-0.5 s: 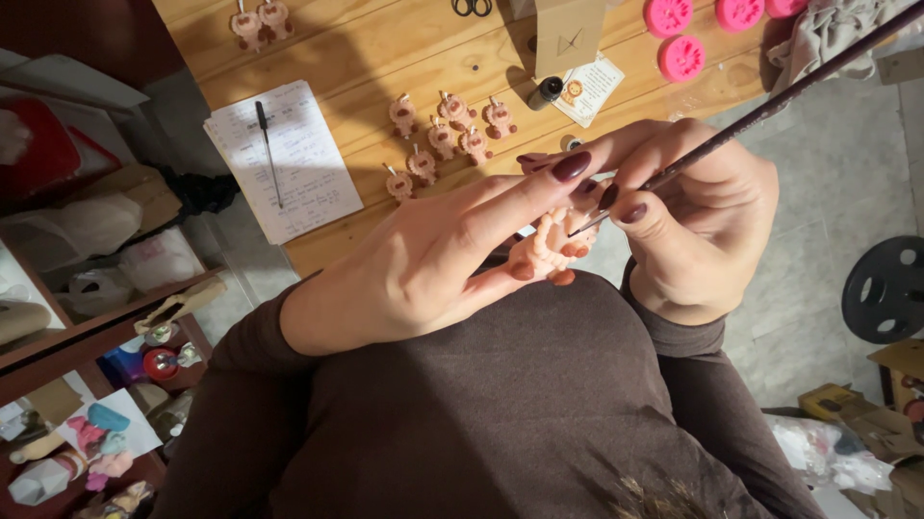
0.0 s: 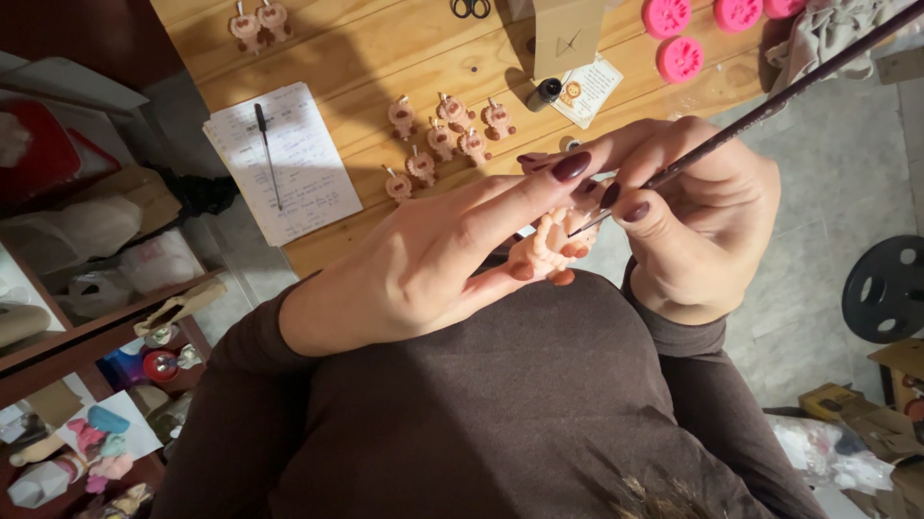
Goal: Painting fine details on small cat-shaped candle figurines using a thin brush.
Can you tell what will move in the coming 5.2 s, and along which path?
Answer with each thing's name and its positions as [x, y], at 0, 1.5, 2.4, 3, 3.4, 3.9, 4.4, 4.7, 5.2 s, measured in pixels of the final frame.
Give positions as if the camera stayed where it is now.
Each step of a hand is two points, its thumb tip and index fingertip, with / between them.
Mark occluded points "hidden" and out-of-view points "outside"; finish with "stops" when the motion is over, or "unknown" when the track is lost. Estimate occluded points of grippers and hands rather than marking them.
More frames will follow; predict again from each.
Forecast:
thin dark paintbrush: [751, 120] [764, 120] [775, 174] [774, 176] [773, 176] [774, 179] [776, 179] [774, 176] [846, 295]
left hand: [560, 281]/[562, 167] [555, 274]/[548, 182] [552, 275]/[534, 173] [550, 275]/[536, 172] [552, 276]/[527, 178] [553, 274]/[530, 185] [552, 275]/[531, 184] [555, 277]/[529, 187] [556, 272]/[580, 230]
right hand: [628, 199]/[626, 189] [650, 192]/[643, 189] [680, 219]/[666, 211] [681, 214]/[671, 199] [680, 212]/[672, 197] [687, 214]/[675, 198] [683, 220]/[674, 207] [682, 218]/[671, 207] [763, 280]/[794, 249]

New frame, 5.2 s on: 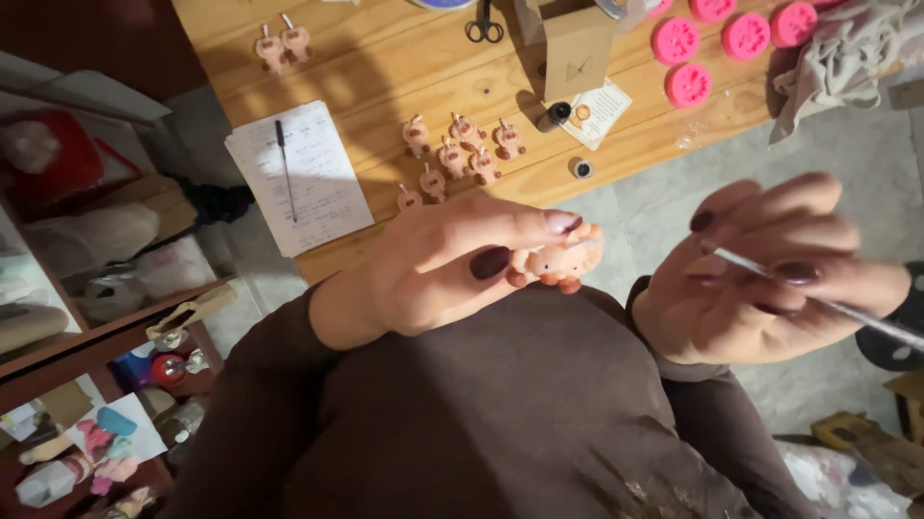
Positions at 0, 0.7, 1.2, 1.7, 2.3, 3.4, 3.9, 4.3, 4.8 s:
peach animal-shaped candle figurine: [557, 258] [553, 188] [544, 202] [528, 258] [537, 227] [514, 267] stops
thin dark paintbrush: [834, 306] [641, 235] [634, 232] [865, 298] [753, 368] [662, 404] stops
left hand: [555, 280]/[577, 238] [551, 239]/[487, 144] [547, 257]/[475, 168] [467, 258]/[516, 237] [531, 240]/[515, 224] [519, 284]/[481, 305] [520, 285]/[485, 305] stops
right hand: [755, 291]/[784, 260] [545, 233]/[630, 148] [557, 244]/[585, 134] [801, 284]/[803, 249] [646, 306]/[700, 294] [573, 355]/[618, 347] [574, 359]/[616, 347] [570, 351]/[611, 344] [573, 358]/[610, 347]

